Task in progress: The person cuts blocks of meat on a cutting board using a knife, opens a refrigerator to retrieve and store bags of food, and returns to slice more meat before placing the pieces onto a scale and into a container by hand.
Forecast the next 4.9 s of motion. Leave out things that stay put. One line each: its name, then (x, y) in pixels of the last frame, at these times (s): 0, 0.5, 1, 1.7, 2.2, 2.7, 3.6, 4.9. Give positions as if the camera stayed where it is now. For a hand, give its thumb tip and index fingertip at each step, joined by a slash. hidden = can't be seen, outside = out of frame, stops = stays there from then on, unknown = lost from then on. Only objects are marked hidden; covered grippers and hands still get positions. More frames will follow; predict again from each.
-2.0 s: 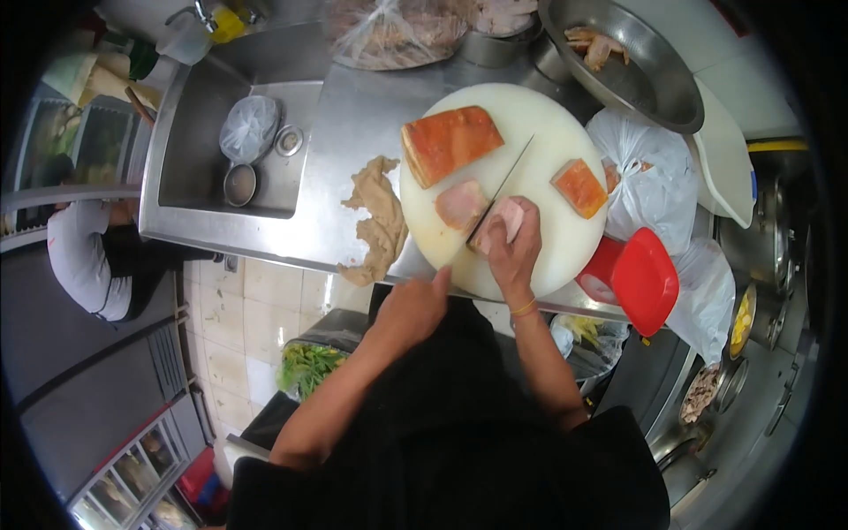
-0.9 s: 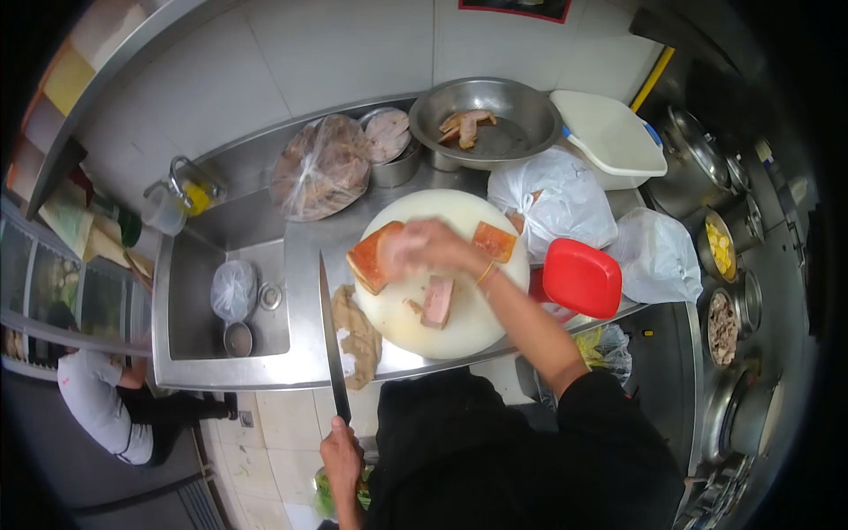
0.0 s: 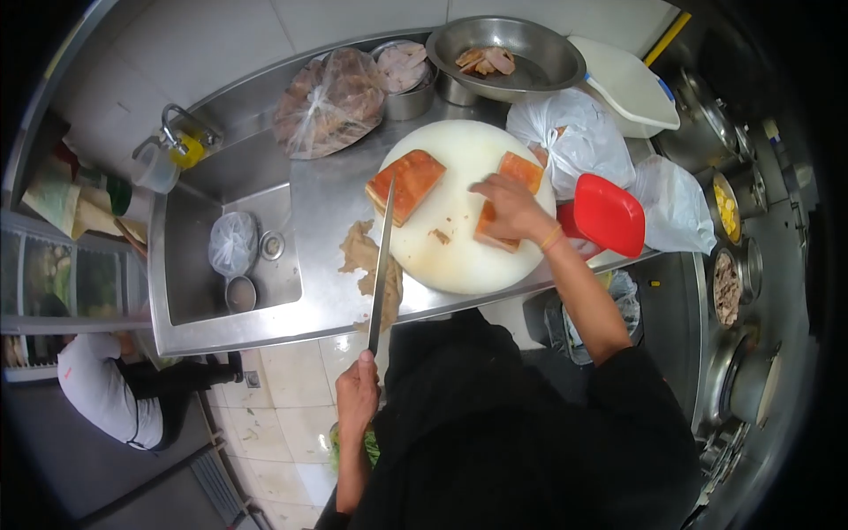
long kitchen knife: (382, 272) (369, 267) (378, 241) (401, 196) (436, 189) (411, 274) (445, 226) (378, 293)
small orange-skinned meat block: (498, 228) (502, 223) (502, 223) (585, 153) (647, 79) (621, 92) stops
small orange-skinned meat block: (521, 171) (521, 171) (521, 171) (521, 171) (521, 171) (521, 171) (521, 171) (512, 236)
small meat scrap: (440, 236) (454, 256) (632, 288) hidden hidden hidden hidden hidden
left hand: (364, 352)/(376, 382) (356, 335)/(369, 370) (354, 314)/(364, 351) (392, 285)/(412, 321) (492, 276)/(491, 291) (482, 344)/(474, 352) (482, 307)/(495, 332) (391, 376)/(411, 393)
right hand: (486, 225)/(477, 197) (459, 262)/(451, 261) (631, 287)/(637, 283) (579, 177)/(579, 137) (642, 88)/(638, 80) (613, 88)/(615, 93) (563, 159)/(544, 134) (517, 256)/(504, 206)

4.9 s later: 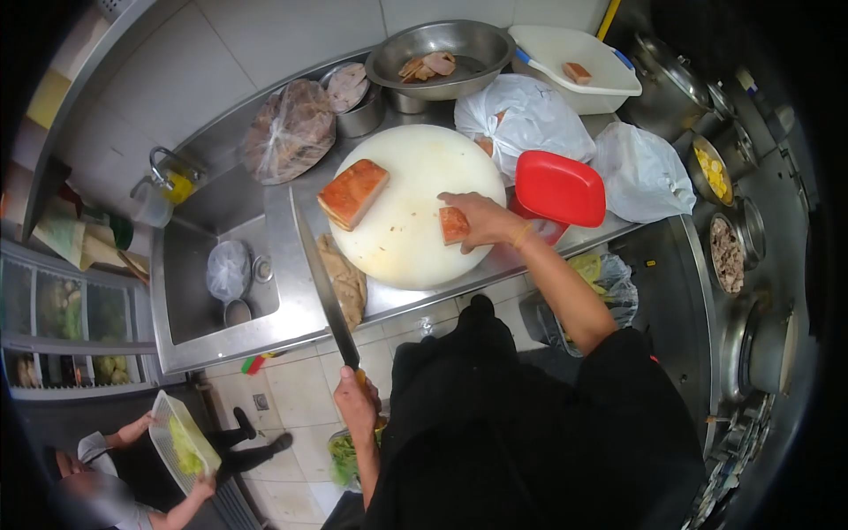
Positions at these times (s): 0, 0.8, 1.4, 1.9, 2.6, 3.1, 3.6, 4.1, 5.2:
long kitchen knife: (325, 289) (342, 263) (367, 239) (377, 238) (393, 204) (411, 222) (404, 258) (404, 243) (287, 274)
small orange-skinned meat block: (454, 224) (550, 176) (557, 185) (551, 182) (614, 64) (588, 59) (580, 61) stops
left hand: (341, 365)/(366, 385) (347, 341)/(373, 364) (359, 323)/(377, 350) (367, 317)/(386, 345) (417, 269)/(434, 300) (467, 286)/(482, 301) (492, 314)/(484, 317) (470, 292)/(482, 312) (313, 350)/(346, 370)
right hand: (461, 243)/(442, 196) (555, 196)/(554, 166) (564, 200)/(569, 153) (557, 199)/(554, 161) (611, 74)/(619, 66) (583, 61)/(593, 61) (570, 58)/(578, 59) (611, 34)/(611, 39) (371, 209)/(340, 186)

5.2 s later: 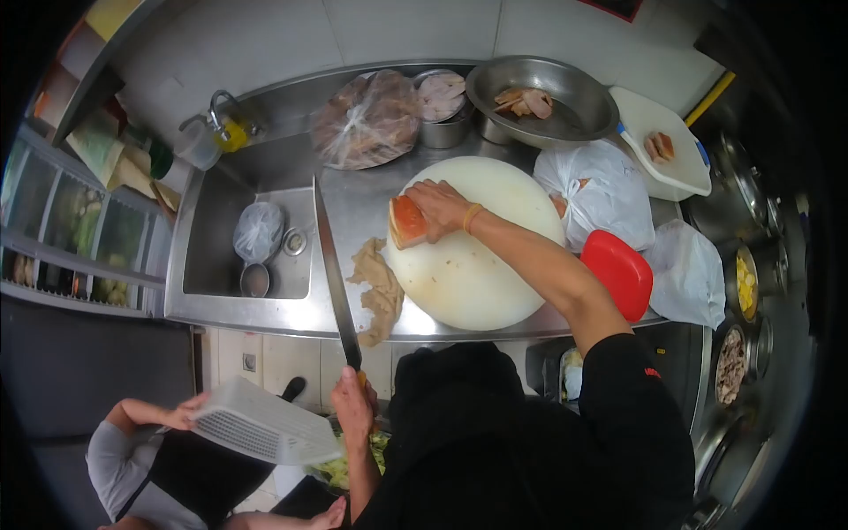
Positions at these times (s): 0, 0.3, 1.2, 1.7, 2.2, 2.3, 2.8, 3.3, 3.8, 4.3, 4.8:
long kitchen knife: (335, 281) (379, 279) (454, 247) (458, 243) (457, 245) (458, 231) (450, 275) (454, 239) (451, 264) (442, 292) (385, 281)
large orange-skinned meat block: (413, 219) (474, 220) (474, 238) (474, 236) (473, 238) (473, 238) (470, 237) (469, 237) (469, 240) (484, 218) (497, 217)
narrow meat trimming: hidden hidden hidden hidden hidden hidden (453, 233) (453, 233) (453, 233) (453, 233) (418, 232)
left hand: (343, 367)/(367, 391) (371, 350)/(388, 378) (438, 318)/(437, 348) (443, 321)/(438, 350) (446, 317)/(438, 345) (449, 293)/(442, 323) (436, 352)/(430, 376) (447, 299)/(439, 329) (442, 330)/(431, 357) (423, 365)/(422, 396) (382, 355)/(403, 388)
right hand: (434, 235)/(410, 200) (477, 235)/(480, 198) (471, 249)/(473, 223) (470, 248)/(472, 224) (470, 249)/(471, 225) (469, 249)/(471, 224) (469, 246)/(469, 224) (469, 249)/(468, 224) (468, 250)/(468, 228) (479, 206)/(481, 193) (430, 240)/(424, 228)

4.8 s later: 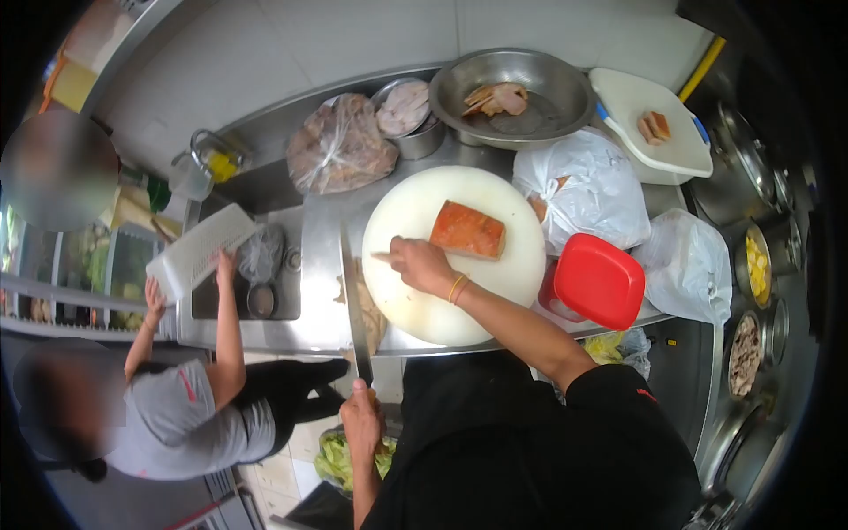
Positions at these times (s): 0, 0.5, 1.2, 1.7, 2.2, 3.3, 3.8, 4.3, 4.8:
long kitchen knife: (354, 307) (378, 300) (375, 308) (395, 305) (403, 290) (407, 286) (407, 268) (410, 301) (349, 320)
large orange-skinned meat block: (468, 231) (466, 230) (422, 289) (421, 267) (420, 266) (419, 266) (416, 268) (417, 264) (465, 259)
narrow meat trimming: (384, 256) (459, 182) (534, 113) stops
left hand: (353, 377)/(378, 406) (372, 371)/(390, 403) (373, 381)/(392, 411) (387, 383)/(395, 403) (398, 369)/(403, 395) (407, 355)/(410, 382) (415, 335)/(416, 359) (414, 366)/(414, 389) (355, 386)/(374, 405)
right hand: (400, 261)/(394, 249) (453, 228)/(463, 190) (446, 301)/(420, 277) (423, 279)/(416, 259) (421, 273)/(415, 259) (420, 272)/(415, 256) (420, 272)/(415, 258) (419, 268)/(418, 254) (397, 264)/(382, 248)

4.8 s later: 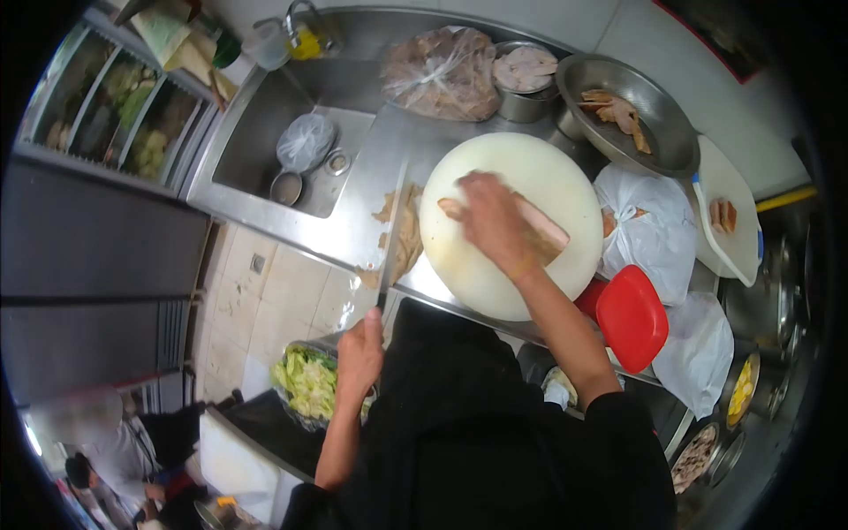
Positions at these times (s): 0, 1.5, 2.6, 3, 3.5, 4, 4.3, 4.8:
long kitchen knife: (392, 241) (322, 223) (426, 255) (479, 264) stops
large orange-skinned meat block: (538, 229) (538, 229) (503, 253) stops
left hand: (370, 312)/(377, 339) (296, 292)/(305, 324) (363, 308)/(349, 332) (408, 311)/(386, 333) (413, 312)/(395, 334) (412, 314)/(393, 333) (414, 313)/(391, 332) (414, 309)/(389, 326)
right hand: (469, 207)/(462, 185) (483, 189)/(507, 160) (495, 286)/(534, 249) (535, 265)/(535, 251) (544, 245)/(527, 240) (533, 244)/(525, 237) (526, 246)/(523, 237) (522, 253)/(523, 236)

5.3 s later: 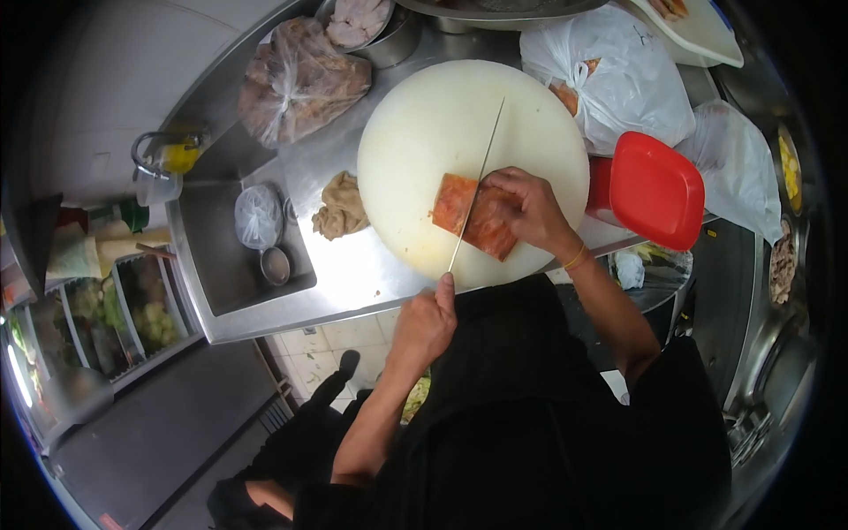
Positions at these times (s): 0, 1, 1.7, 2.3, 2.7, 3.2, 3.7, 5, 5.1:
long kitchen knife: (474, 193) (470, 244) (457, 254) (438, 162) (435, 194) (425, 225) (417, 269) (424, 232) (422, 232)
large orange-skinned meat block: (477, 216) (486, 252) (486, 252) (486, 252) (493, 229) (658, 178) (647, 176) (465, 206) (464, 209)
left hand: (446, 277)/(438, 310) (451, 308)/(438, 336) (440, 336)/(431, 358) (414, 245)/(408, 273) (410, 283)/(419, 318) (395, 315)/(406, 343) (389, 347)/(397, 368) (413, 332)/(426, 355) (411, 335)/(425, 357)
right hand: (500, 202)/(488, 183) (424, 151)/(420, 110) (455, 196)/(452, 140) (497, 283)/(463, 224) (484, 256)/(498, 215) (664, 212)/(671, 157) (649, 219)/(655, 141) (469, 209)/(485, 159) (451, 232)/(474, 168)

